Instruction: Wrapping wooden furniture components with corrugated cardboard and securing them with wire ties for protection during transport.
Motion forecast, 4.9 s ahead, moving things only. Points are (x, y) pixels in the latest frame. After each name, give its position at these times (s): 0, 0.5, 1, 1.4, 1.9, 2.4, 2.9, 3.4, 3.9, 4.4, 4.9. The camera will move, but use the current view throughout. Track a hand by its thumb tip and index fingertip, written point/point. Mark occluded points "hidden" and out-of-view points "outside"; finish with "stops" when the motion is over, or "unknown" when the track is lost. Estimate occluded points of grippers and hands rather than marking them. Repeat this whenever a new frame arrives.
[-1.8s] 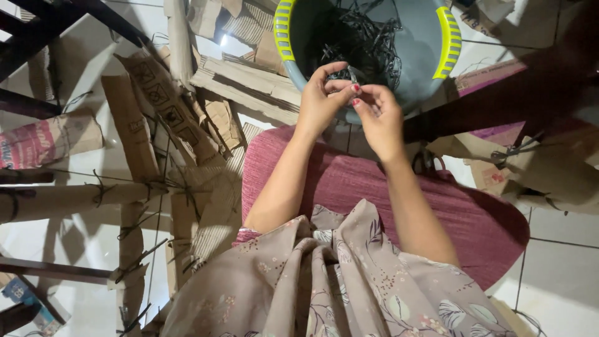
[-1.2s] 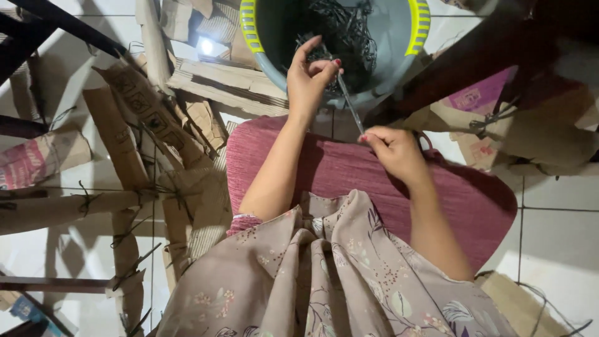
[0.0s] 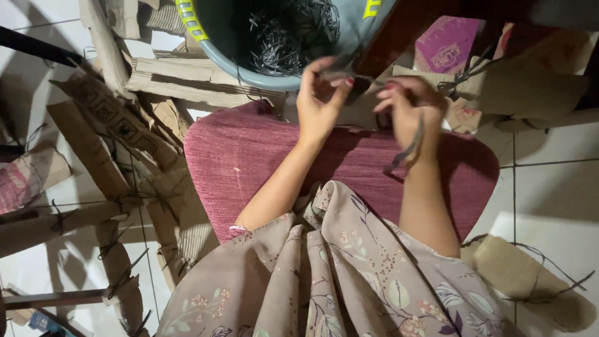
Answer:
black plastic tie strip: (398, 98) (375, 94) (462, 89) (388, 91) (376, 78) (368, 87) (377, 88) (377, 85) (376, 86) (374, 81) (389, 79)
brown corrugated cardboard wrap: (487, 91) (487, 91) (487, 91) (487, 91) (479, 70) (474, 75) (477, 74) (479, 69) stops
left hand: (353, 83)/(334, 60) (347, 60)/(348, 39) (307, 45)/outside (374, 97)/(375, 71) (370, 90)/(371, 97) (361, 101)/(359, 86) (376, 95)/(380, 98) (376, 89)/(380, 90) (381, 96)/(387, 98) (371, 92)/(375, 103) (393, 86)/(398, 87)
right hand: (395, 85)/(389, 79) (354, 54)/(358, 57) (458, 51)/(457, 31) (407, 30)/(392, 19) (374, 49)/(377, 36) (365, 52)/(382, 50) (364, 51)/(386, 70) (367, 46)/(383, 65) (391, 76)/(386, 69) (374, 79)/(374, 83) (374, 83)/(376, 66)

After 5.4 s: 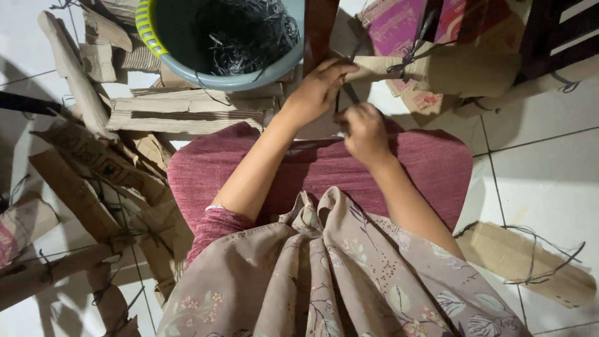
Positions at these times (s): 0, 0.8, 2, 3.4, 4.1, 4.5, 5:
black plastic tie strip: (344, 89) (351, 64) (342, 77) (346, 84) (358, 71) (354, 64) (354, 64)
left hand: (340, 79)/(356, 69) (345, 78)/(349, 68) (336, 83)/(333, 93) (346, 76)/(341, 66) (347, 78)/(348, 78) (353, 76)/(350, 64) (350, 80)/(349, 56)
right hand: (354, 119)/(346, 122) (355, 71)/(360, 66) (346, 88)/(344, 83) (353, 106)/(351, 106) (375, 66)/(362, 59) (361, 80)/(360, 67) (354, 71)/(354, 69)

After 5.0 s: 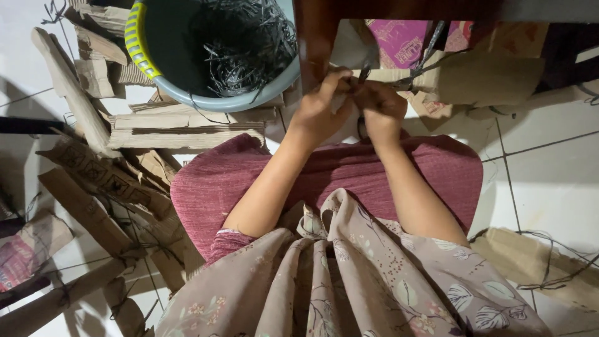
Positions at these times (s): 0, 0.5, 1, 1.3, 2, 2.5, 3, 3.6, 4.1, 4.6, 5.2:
black plastic tie strip: (358, 80) (349, 82) (354, 82) (355, 81) (349, 92) (331, 93) stops
black plastic tie strip: hidden hidden hidden hidden (262, 89) (262, 89) (250, 94) (321, 105) (383, 107) (454, 108) (444, 87)
brown corrugated cardboard wrap: (440, 78) (440, 78) (440, 78) (440, 78) (440, 78) (440, 78) (440, 78) (440, 78) (440, 78) (454, 79) (425, 80)
left hand: (355, 97)/(353, 74) (336, 95)/(343, 93) (351, 90)/(341, 86) (348, 92)/(346, 82) (351, 83)/(344, 86) (250, 122)/(255, 115) (227, 111)/(222, 97) (281, 130)/(285, 141) (385, 144)/(379, 138) (480, 63)/(490, 57) (390, 96)/(367, 72)
right hand: (359, 85)/(358, 84) (355, 83)/(352, 84) (354, 94)/(350, 94) (355, 92)/(351, 90) (343, 117)/(345, 119) (305, 135)/(296, 130) (251, 105)/(246, 107) (338, 95)/(328, 91) (376, 155)/(373, 149) (463, 94)/(464, 103) (443, 77)/(453, 87)

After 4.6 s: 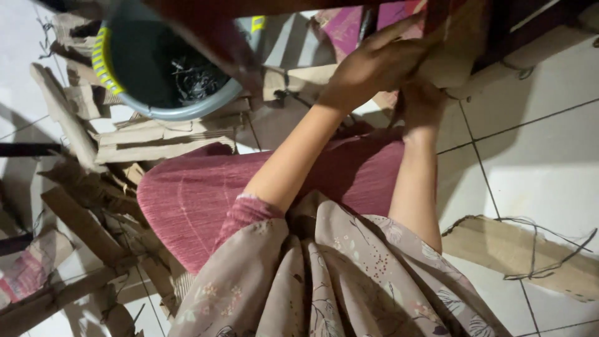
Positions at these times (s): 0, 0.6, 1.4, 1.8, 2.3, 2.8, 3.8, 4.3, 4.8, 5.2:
black plastic tie strip: (402, 98) (386, 79) (364, 98) (368, 83) (378, 98) (377, 105) (392, 97) (390, 98) (398, 102) (400, 103)
brown corrugated cardboard wrap: (393, 70) (364, 73) (335, 79) (329, 78) (329, 84) (323, 83) (321, 83) (320, 83) (316, 79) (316, 79)
left hand: (404, 52)/(413, 46) (332, 92)/(307, 71) (290, 90)/(275, 68) (354, 92)/(354, 80) (396, 65)/(389, 60) (393, 83)/(396, 80) (397, 70)/(373, 85) (387, 82)/(376, 92) (391, 91)/(401, 92) (395, 93)/(401, 97)
right hand: (404, 83)/(405, 92) (374, 69)/(385, 78) (351, 92)/(345, 94) (366, 98)/(359, 106) (368, 110)/(369, 121) (377, 114)/(376, 127) (376, 114)/(377, 118) (380, 115)/(381, 126) (390, 122)/(389, 128) (396, 126)/(401, 142)

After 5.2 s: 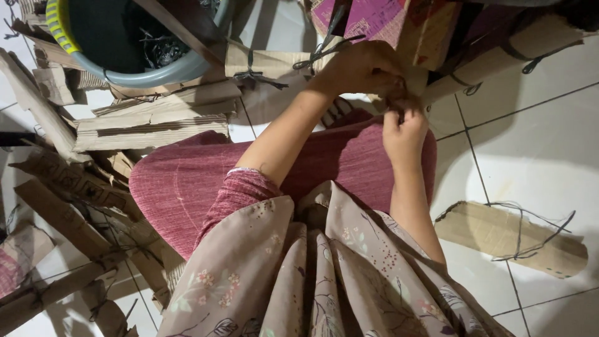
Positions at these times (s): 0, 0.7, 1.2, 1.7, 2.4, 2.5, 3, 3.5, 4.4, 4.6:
black plastic tie strip: (401, 90) (403, 90) (405, 80) (390, 78) (404, 71) (400, 72) (393, 73) (388, 75) (392, 75) (398, 76)
left hand: (400, 79)/(406, 83) (404, 96)/(391, 98) (391, 70)/(388, 71) (381, 67)/(387, 60) (394, 84)/(396, 74) (393, 77)/(393, 74) (399, 42)/(396, 45) (388, 48)/(384, 39) (382, 62)/(396, 62) (390, 74)/(398, 76)
right hand: (397, 114)/(401, 129) (411, 90)/(411, 82) (397, 86)/(411, 82) (395, 80)/(386, 74) (403, 88)/(397, 84) (404, 84)/(398, 81) (398, 101)/(391, 99) (380, 101)/(374, 105) (402, 94)/(399, 98) (416, 80)/(408, 69)

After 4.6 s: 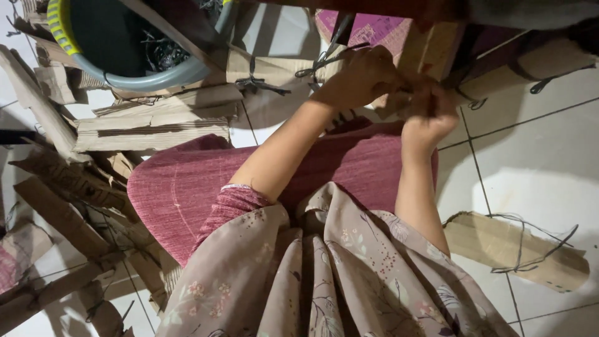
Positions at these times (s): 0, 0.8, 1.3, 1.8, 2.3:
black plastic tie strip: (406, 88) (400, 81) stops
left hand: (398, 86)/(406, 88) (396, 92)/(406, 57) (393, 89)/(392, 86) (392, 93)/(403, 50) (391, 85)/(392, 60)
right hand: (425, 94)/(417, 82) (411, 92)/(406, 83) (408, 93)/(400, 98) (405, 92)/(400, 86) (404, 99)/(397, 94)

